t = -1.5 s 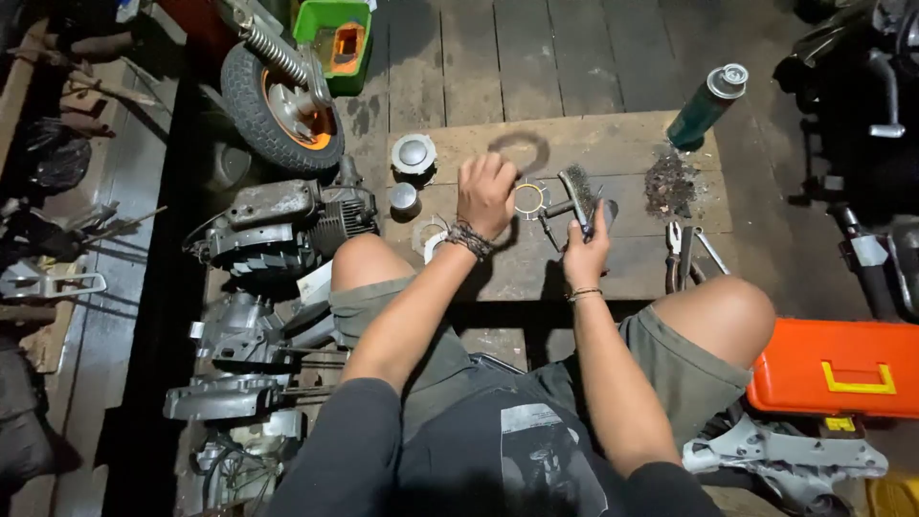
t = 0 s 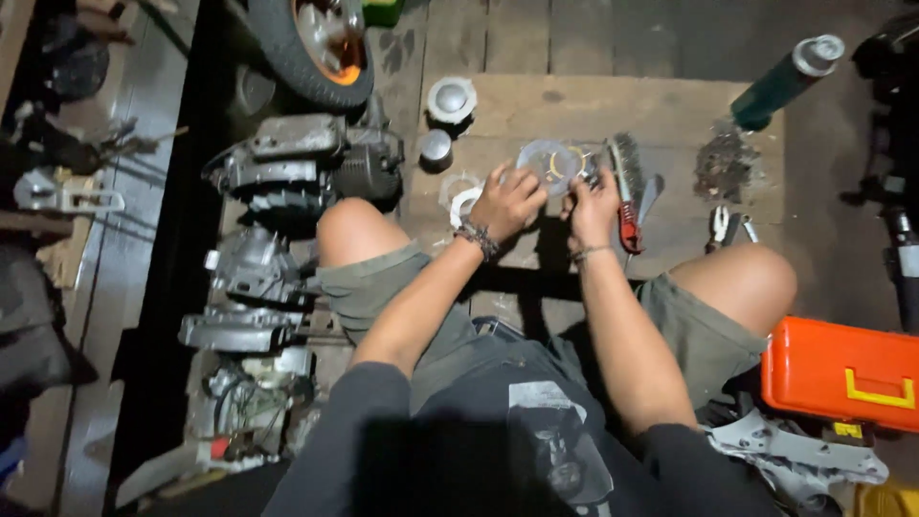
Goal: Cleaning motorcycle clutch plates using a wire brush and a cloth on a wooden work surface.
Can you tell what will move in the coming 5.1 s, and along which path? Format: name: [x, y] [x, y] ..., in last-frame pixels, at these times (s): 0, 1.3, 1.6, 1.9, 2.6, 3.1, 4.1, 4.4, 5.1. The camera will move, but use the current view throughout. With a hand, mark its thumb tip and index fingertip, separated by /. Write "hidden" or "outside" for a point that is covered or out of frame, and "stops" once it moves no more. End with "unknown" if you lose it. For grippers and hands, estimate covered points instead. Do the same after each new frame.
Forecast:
dark gray clutch plate: [546, 165] [588, 192] stops
silver clutch plate with brown face: hidden [501, 195] [502, 201] [507, 199] [529, 201] [547, 225] stops
small metal scraper tool: [589, 172] [635, 207] [631, 208] [633, 212] [642, 213] [638, 214] [545, 220] [544, 222] [540, 228]
left hand: [539, 191]/[544, 191] [508, 213]/[502, 182] [508, 206]/[509, 166] [512, 197]/[515, 176] [535, 188]/[544, 172] [552, 212]/[551, 195] [523, 232]/[528, 211] [528, 235]/[533, 211] [531, 232]/[536, 210]
right hand: [578, 179]/[590, 166] [609, 213]/[638, 203] [608, 221]/[636, 206] [612, 222]/[641, 208] [620, 226]/[646, 216] [618, 228]/[639, 217] [546, 237]/[546, 213] stops

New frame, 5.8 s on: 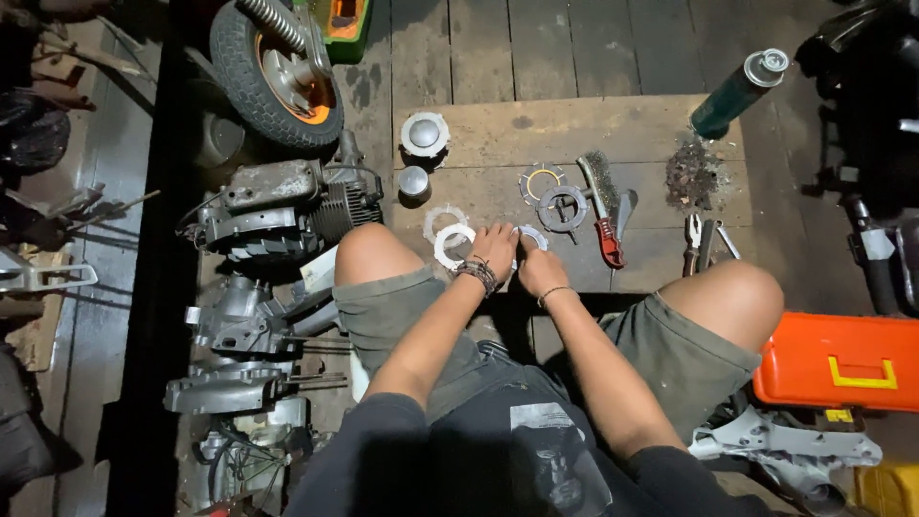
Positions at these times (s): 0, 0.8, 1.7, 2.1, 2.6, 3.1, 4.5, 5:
left hand: [508, 248]/[515, 231] [509, 257]/[513, 236] [505, 263]/[511, 242] [502, 269]/[510, 245] stops
right hand: [524, 260]/[523, 237] [522, 268]/[523, 242] [523, 270]/[522, 245] [526, 271]/[521, 249] [529, 272]/[521, 261] [527, 270]/[520, 261] [528, 275]/[519, 264] [525, 273]/[518, 253]

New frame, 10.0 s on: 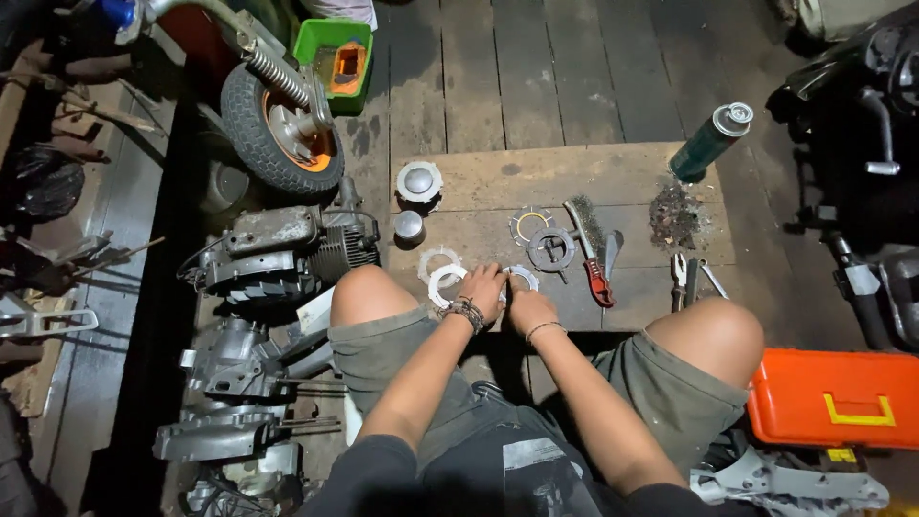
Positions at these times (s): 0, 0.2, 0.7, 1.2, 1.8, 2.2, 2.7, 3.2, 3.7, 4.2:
right hand: [523, 300]/[513, 282] [522, 297]/[512, 286] [521, 302]/[513, 278] [522, 300]/[514, 291] [523, 298]/[512, 279] [523, 300]/[512, 287] [522, 302]/[515, 292] [523, 301]/[513, 287] [523, 301]/[519, 304] [523, 300]/[515, 293]

